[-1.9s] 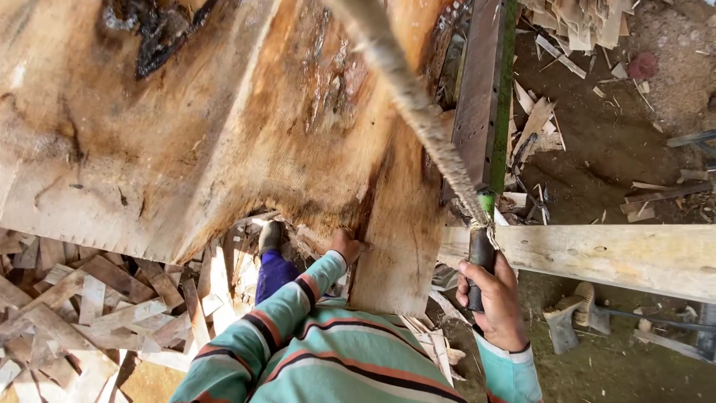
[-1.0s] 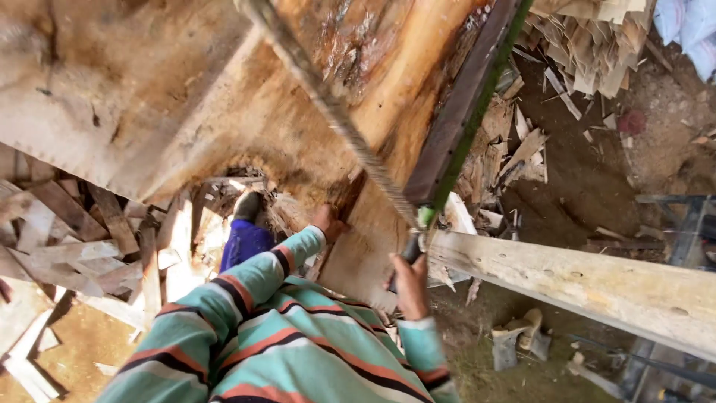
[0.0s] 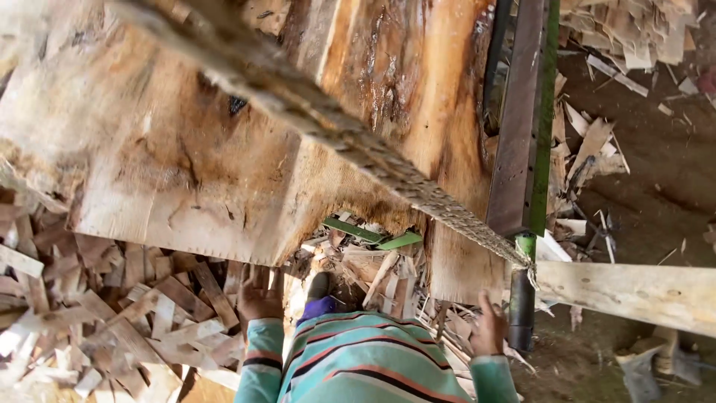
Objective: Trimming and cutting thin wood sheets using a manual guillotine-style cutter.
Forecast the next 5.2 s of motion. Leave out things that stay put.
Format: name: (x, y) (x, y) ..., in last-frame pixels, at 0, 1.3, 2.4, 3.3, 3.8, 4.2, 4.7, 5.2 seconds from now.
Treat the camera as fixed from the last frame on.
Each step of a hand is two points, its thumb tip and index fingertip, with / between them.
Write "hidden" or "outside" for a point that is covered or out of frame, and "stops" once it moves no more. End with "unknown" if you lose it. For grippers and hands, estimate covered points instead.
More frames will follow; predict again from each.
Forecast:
thin wood sheet with oval knot hole: (274, 118) (288, 35) (274, 36) (269, 59) (268, 89) (263, 46) (254, 37) (270, 87)
green cutter blade with black handle: (528, 129) (528, 129) (528, 131) (509, 144) (492, 151) (517, 125) (511, 105) (520, 128)
left hand: (251, 280)/(250, 264) (235, 158)/(242, 166) (227, 153)/(234, 159) (221, 143)/(234, 147) (216, 158)/(224, 155) (220, 155)/(226, 156) (238, 165)/(232, 171) (251, 268)/(258, 271)
right hand: (493, 295)/(486, 296) (476, 271)/(475, 269) (492, 279)/(520, 257) (487, 285)/(516, 263) (448, 289)/(467, 279) (494, 285)/(501, 286) (501, 296)/(501, 274) (509, 305)/(507, 284)

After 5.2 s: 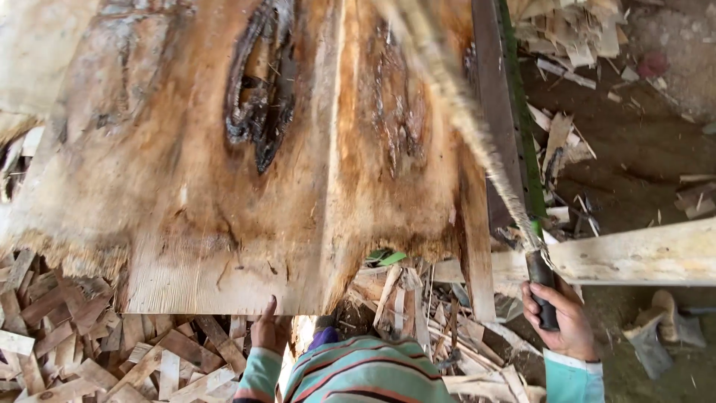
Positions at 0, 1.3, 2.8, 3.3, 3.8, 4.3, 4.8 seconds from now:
thin wood sheet with oval knot hole: (268, 123) (282, 123) (265, 164) (280, 157) (292, 123) (310, 106) (324, 141)
green cutter blade with black handle: (509, 129) (513, 128) (488, 119) (501, 125) (502, 124) (513, 127) (506, 135)
left hand: (275, 302)/(281, 303) (287, 290)/(294, 285) (313, 337)/(310, 328) (321, 189)/(300, 174) (330, 152)/(313, 148) (356, 141)/(346, 131) (394, 167)/(385, 159)
right hand: (538, 288)/(530, 269) (480, 294)/(493, 270) (536, 279)/(525, 268) (552, 289)/(539, 266) (541, 291)/(532, 272) (550, 293)/(540, 272) (545, 284)/(537, 265)

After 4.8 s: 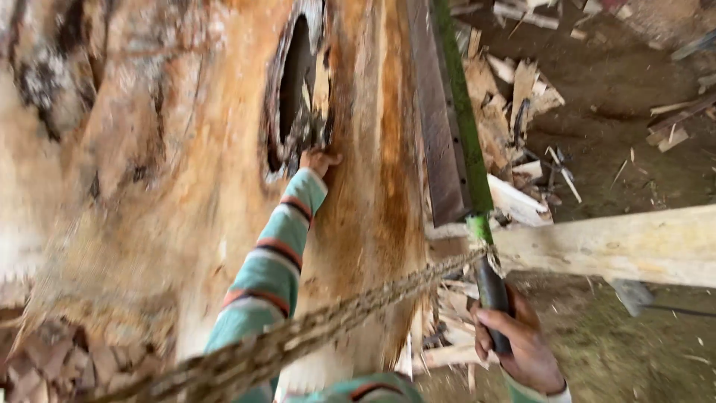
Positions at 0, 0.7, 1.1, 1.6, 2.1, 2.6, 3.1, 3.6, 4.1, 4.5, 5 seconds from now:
thin wood sheet with oval knot hole: (257, 146) (250, 154) (249, 162) (261, 151) (280, 146) (260, 146) (258, 156) (272, 134) (262, 135) (267, 133) (268, 122)
green cutter blade with black handle: (450, 118) (441, 114) (440, 109) (443, 118) (456, 144) (457, 132) (444, 139) (436, 135) (444, 139) (425, 145) (426, 149)
left hand: (342, 161)/(332, 152) (366, 142)/(349, 138) (344, 216)/(323, 184) (303, 361)/(300, 346) (346, 340)/(355, 342) (350, 329)/(353, 326) (346, 296)/(349, 295) (357, 286)/(360, 286) (356, 267)/(353, 263) (353, 250)/(353, 254) (353, 231)/(356, 227)
right hand: (485, 311)/(482, 281) (468, 331)/(469, 308) (468, 325)/(473, 300) (473, 324)/(475, 306) (472, 344)/(473, 321) (484, 349)/(485, 326) (471, 350)/(473, 319) (449, 318)/(457, 301) (462, 334)/(466, 320) (435, 323)/(438, 311) (417, 309)/(429, 298)

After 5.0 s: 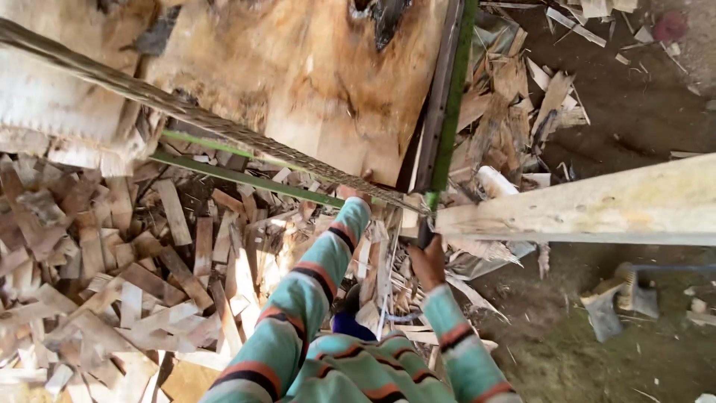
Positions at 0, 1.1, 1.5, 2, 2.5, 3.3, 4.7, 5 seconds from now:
thin wood sheet with oval knot hole: (308, 56) (306, 42) (310, 22) (306, 11) (294, 51) outside (292, 73) (297, 66)
green cutter blade with black handle: (447, 106) (460, 80) (471, 70) (449, 61) stops
left hand: (364, 178)/(367, 177) (351, 183)/(363, 182) (341, 188)/(352, 187) (318, 191)/(324, 192) (237, 218)/(245, 224) (289, 192)/(317, 204) (247, 238)/(258, 239) (239, 238)/(253, 237)
right hand: (412, 250)/(425, 244) (441, 245)/(452, 241) (454, 243)/(468, 236) (389, 194)/(390, 187) (360, 186)/(362, 176) (105, 24)/(120, 31) (408, 217)/(419, 209) (415, 211)/(412, 213)

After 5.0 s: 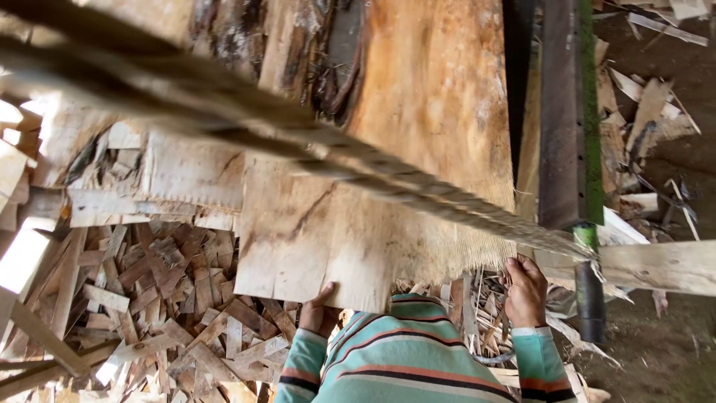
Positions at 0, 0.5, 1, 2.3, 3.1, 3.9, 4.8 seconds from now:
thin wood sheet with oval knot hole: (386, 118) (400, 139) (402, 148) (406, 116) (408, 148) (418, 138) (425, 149)
green cutter blade with black handle: (571, 123) (571, 123) (571, 123) (576, 109) (569, 100) (579, 107) (578, 150)
left hand: (331, 285)/(341, 281) (333, 293)/(346, 289) (332, 289)/(336, 283) (352, 293)/(348, 281) (385, 336)/(394, 322) (427, 280)/(424, 272) (319, 214)/(303, 214)
right hand: (509, 261)/(503, 262) (512, 283)/(508, 284) (505, 268)/(508, 258) (598, 283)/(569, 273) (575, 286)/(570, 273) (579, 292)/(575, 273) (570, 290)/(568, 272)

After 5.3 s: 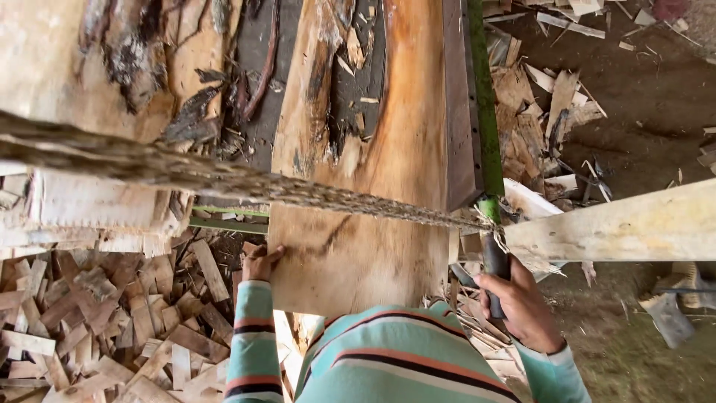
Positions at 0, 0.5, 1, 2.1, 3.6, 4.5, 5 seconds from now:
thin wood sheet with oval knot hole: (364, 129) (359, 120) (362, 129) (371, 103) (360, 98) (350, 114) (363, 119)
green cutter blade with black handle: (472, 112) (465, 111) (453, 122) (477, 113) (470, 124) stops
left hand: (282, 240)/(271, 239) (285, 230)/(277, 230) (289, 240)/(293, 235) (314, 195)/(308, 187) (300, 242)/(302, 236) (313, 245)/(334, 237) (332, 266)/(351, 267)
right hand: (477, 270)/(483, 260) (477, 274)/(482, 268) (451, 286)/(457, 278) (471, 272)/(486, 260) (402, 256)/(421, 256) (352, 268)/(355, 269) (413, 247)/(414, 253)

